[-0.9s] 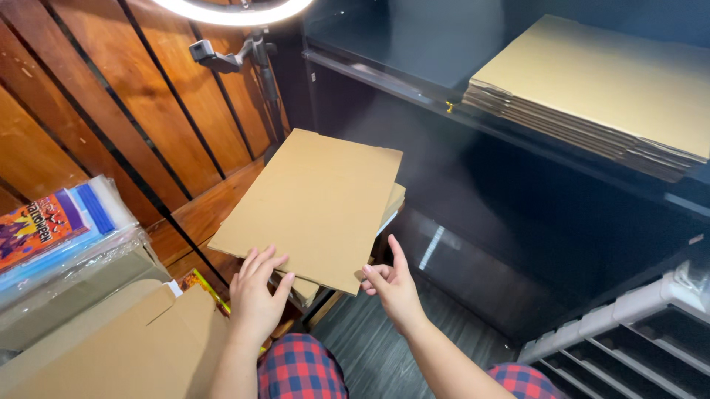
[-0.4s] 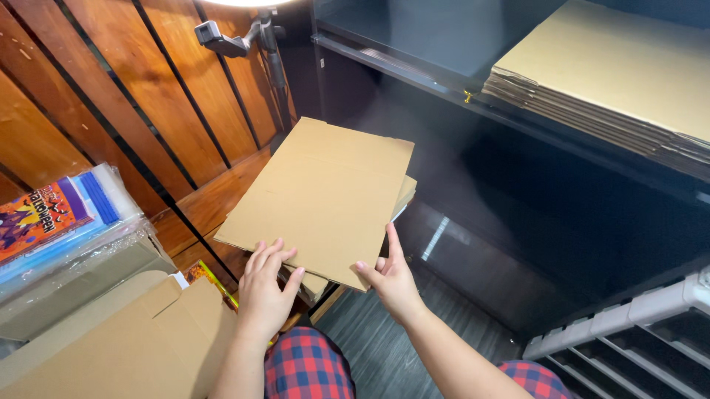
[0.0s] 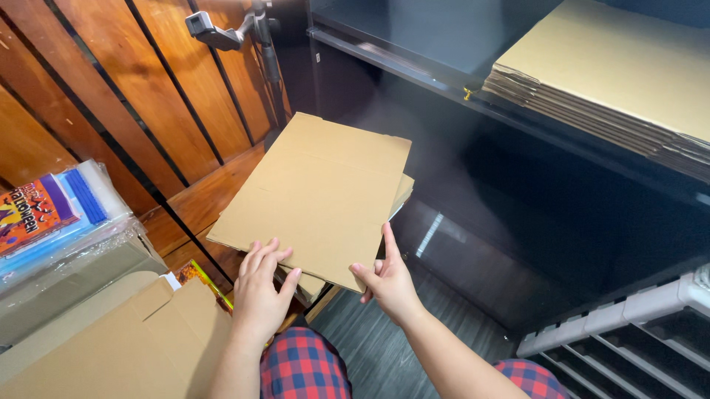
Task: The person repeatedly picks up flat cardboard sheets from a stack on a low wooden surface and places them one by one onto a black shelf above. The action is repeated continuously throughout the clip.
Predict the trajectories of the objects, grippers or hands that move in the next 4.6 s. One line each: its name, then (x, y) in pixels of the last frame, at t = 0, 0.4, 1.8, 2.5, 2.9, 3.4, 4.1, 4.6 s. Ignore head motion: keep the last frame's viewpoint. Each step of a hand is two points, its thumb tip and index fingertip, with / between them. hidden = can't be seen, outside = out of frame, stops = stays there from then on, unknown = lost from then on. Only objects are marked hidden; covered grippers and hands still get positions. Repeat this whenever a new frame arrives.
flat brown cardboard sheet: (317, 195) (316, 197) (318, 208) (317, 208) (316, 207) (313, 209) (314, 209) (308, 211)
left hand: (297, 270)/(292, 252) (296, 272)/(292, 254) (374, 200)/(373, 172) (374, 178)/(373, 158) (252, 149)/(220, 161) (190, 206)/(203, 196) (214, 265)/(213, 254) (228, 276)/(211, 258)
right hand: (353, 266)/(391, 225) (355, 267)/(391, 227) (370, 273)/(397, 233) (372, 273)/(398, 233) (372, 273)/(397, 233) (372, 275)/(396, 235) (374, 273)/(392, 242) (374, 279)/(392, 242)

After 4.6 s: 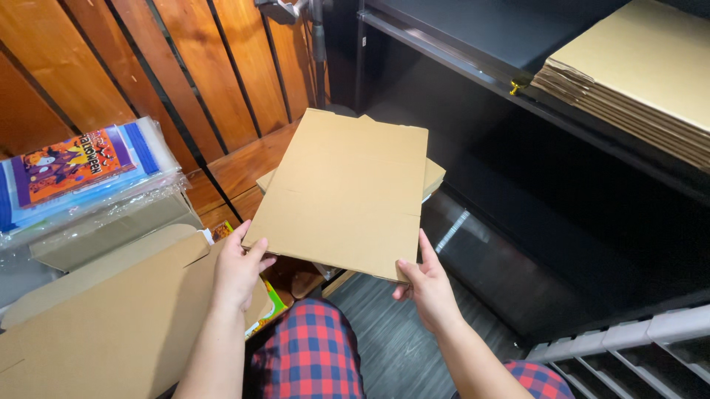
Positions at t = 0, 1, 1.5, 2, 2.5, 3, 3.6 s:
flat brown cardboard sheet: (344, 188) (358, 176) (456, 91) (656, 66) (707, 85) outside outside
left hand: (263, 240)/(248, 222) (258, 245)/(250, 222) (322, 182)/(308, 145) (488, 93)/(478, 70) (533, 81)/(521, 61) (535, 79)/(528, 56) (558, 67)/(559, 51)
right hand: (401, 260)/(420, 228) (433, 245)/(436, 210) (564, 187)/(568, 138) outside outside outside outside

